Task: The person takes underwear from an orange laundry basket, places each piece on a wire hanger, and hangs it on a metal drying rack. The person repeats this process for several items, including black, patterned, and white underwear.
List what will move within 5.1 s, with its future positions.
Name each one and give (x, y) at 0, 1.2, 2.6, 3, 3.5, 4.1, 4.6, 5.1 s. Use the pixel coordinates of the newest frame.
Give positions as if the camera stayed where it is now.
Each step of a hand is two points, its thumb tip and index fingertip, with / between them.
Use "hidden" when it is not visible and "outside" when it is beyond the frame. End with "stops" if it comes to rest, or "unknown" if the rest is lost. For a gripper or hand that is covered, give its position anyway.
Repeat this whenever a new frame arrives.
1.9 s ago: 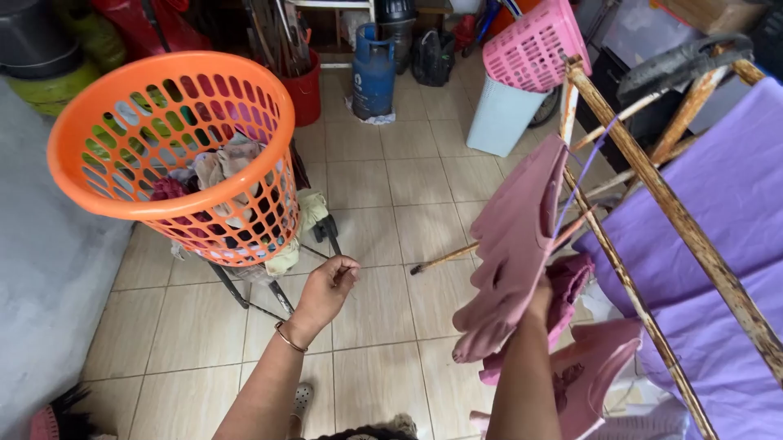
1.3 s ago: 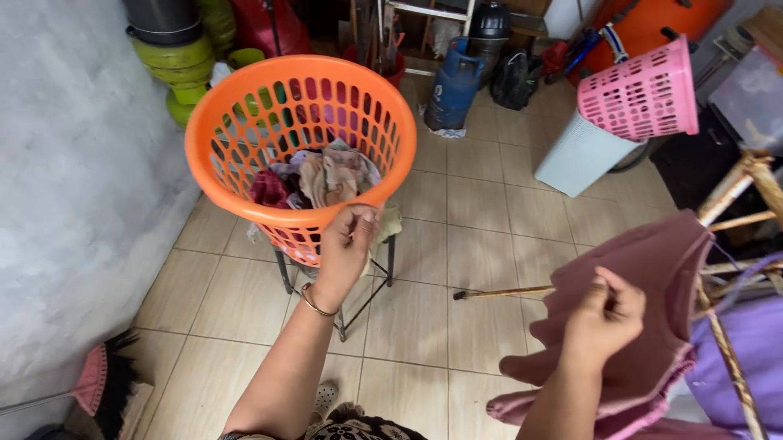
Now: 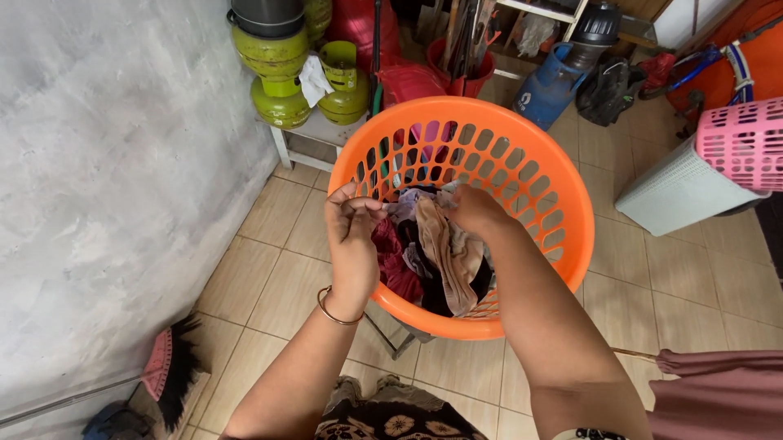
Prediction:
black shorts: (431, 279) (431, 279) (573, 265) outside outside outside outside outside
beige garment: (448, 251) (407, 177) (397, 244) (397, 244) (397, 244) hidden hidden hidden
left hand: (358, 211)/(358, 188) (369, 203)/(363, 179) (498, 284)/(482, 286) (631, 376)/(620, 403) outside outside outside outside
right hand: (451, 208)/(453, 206) (436, 164)/(437, 155) (666, 286)/(662, 267) outside outside outside outside outside

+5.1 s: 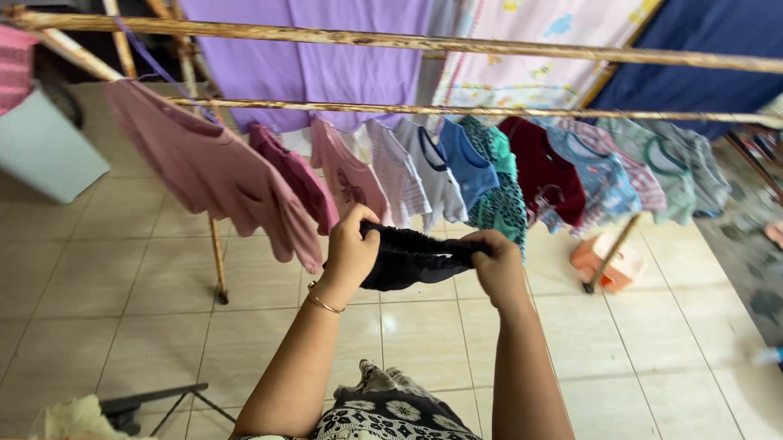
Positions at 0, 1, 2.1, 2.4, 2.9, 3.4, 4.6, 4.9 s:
black shorts: (414, 258) (535, 304) (675, 308) (709, 275) (732, 207) (733, 170) (742, 156) (739, 158)
left hand: (371, 231)/(373, 221) (495, 261)/(502, 252) (675, 260)/(673, 250) (713, 221)/(706, 214) (742, 157)/(733, 154) (755, 128)/(745, 128) (764, 116)/(753, 116) (764, 120)/(754, 119)
right hand: (480, 256)/(468, 234) (623, 331)/(617, 304) (777, 332)/(774, 310) outside outside outside outside outside

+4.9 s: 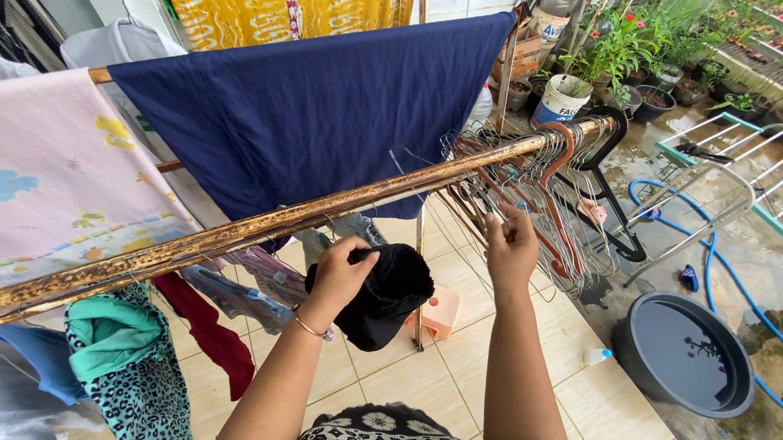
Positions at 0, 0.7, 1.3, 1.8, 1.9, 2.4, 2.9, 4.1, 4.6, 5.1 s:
black shorts: (382, 293) (384, 314) (422, 337) (413, 310) (414, 300) (434, 289) (412, 304) (302, 375) (339, 346) (335, 342)
thin wire hanger: (508, 226) (513, 286) (508, 328) (464, 286) (465, 282) (458, 279) (449, 285) (378, 325) (415, 328) (413, 315)
left hand: (375, 254)/(370, 251) (394, 270)/(390, 267) (431, 295)/(430, 290) (404, 260)/(403, 258) (402, 257)/(401, 256) (375, 246)/(376, 244) (390, 278)/(380, 265) (178, 397)/(158, 389) outside outside
right hand: (492, 219)/(498, 209) (530, 277)/(520, 295) (585, 322)/(562, 341) (489, 291)/(486, 285) (487, 288)/(484, 282) (499, 282)/(495, 277) (458, 278)/(451, 276) (403, 304)/(389, 312) (431, 319)/(416, 319) (435, 312)/(422, 312)

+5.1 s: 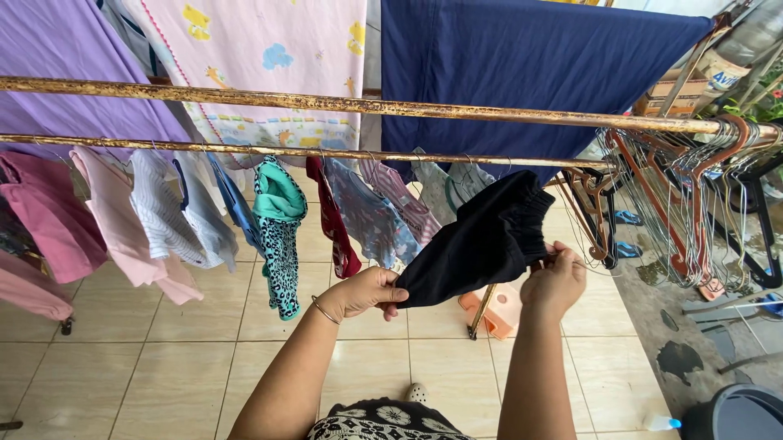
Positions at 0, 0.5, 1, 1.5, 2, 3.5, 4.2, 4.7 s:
black shorts: (483, 241) (503, 249) (384, 304) (297, 282) (215, 332) outside outside outside
thin wire hanger: (551, 248) (543, 223) (424, 223) (273, 211) (152, 262) outside outside outside
left hand: (409, 291)/(402, 296) (375, 256)/(367, 257) (344, 259)/(328, 265) (206, 281)/(196, 301) (89, 363)/(83, 372) outside outside outside
right hand: (574, 251)/(561, 247) (577, 225)/(565, 226) (420, 230)/(413, 247) (371, 242)/(366, 247) (294, 269)/(291, 279) (44, 209)/(36, 205) outside outside

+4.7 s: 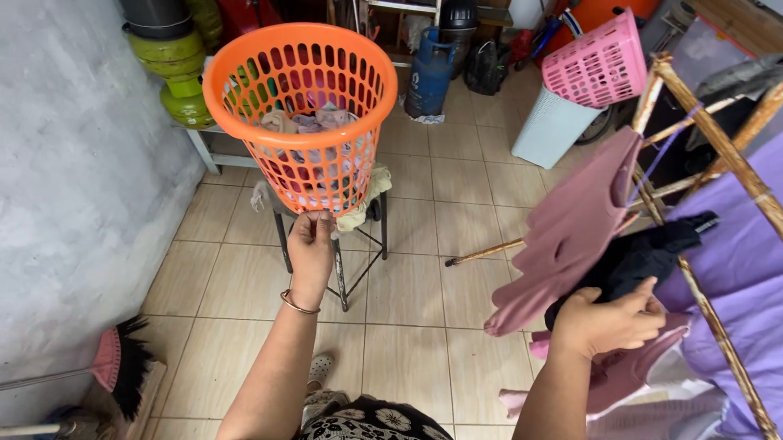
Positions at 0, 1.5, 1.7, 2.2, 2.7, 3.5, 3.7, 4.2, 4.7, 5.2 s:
pale green patterned underwear: hidden (326, 123) (326, 123) (326, 123) (319, 131) (311, 118) (290, 96) (246, 74) (245, 76) (312, 69)
left hand: (322, 216)/(330, 219) (215, 67)/(228, 64) (226, 66)/(237, 63) (226, 84)/(233, 81) (223, 87)/(231, 85) (228, 88)/(237, 86) (232, 90)/(240, 88) (271, 105)/(259, 86) (243, 79)/(244, 85) (313, 87)/(284, 46)
right hand: (591, 297)/(649, 280) (337, 101)/(331, 93) (324, 88)/(322, 84) (317, 98)/(321, 99) (326, 125)/(330, 128) (316, 116)/(316, 114) (297, 94)/(294, 94) (252, 73)/(250, 63) (296, 118)/(297, 109) (367, 112)/(367, 94)

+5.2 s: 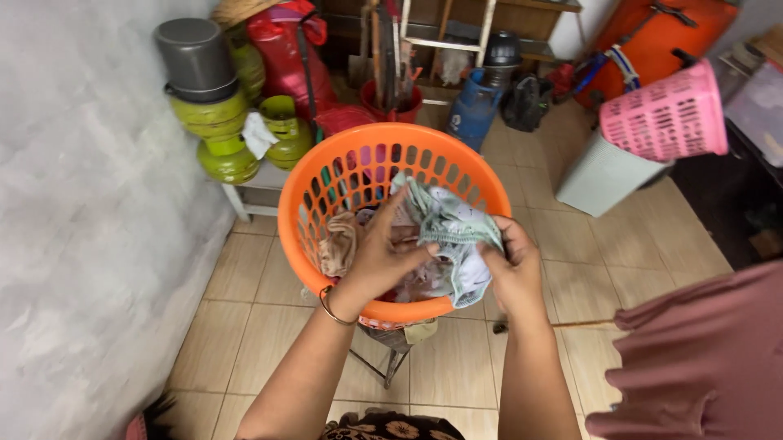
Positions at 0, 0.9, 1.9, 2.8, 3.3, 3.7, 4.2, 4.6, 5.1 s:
pale green patterned underwear: (455, 238) (577, 382) outside outside hidden hidden hidden hidden hidden
left hand: (437, 239)/(392, 177) (532, 302)/(538, 293) outside outside unknown
right hand: (481, 242)/(481, 220) (649, 410)/(667, 379) outside unknown

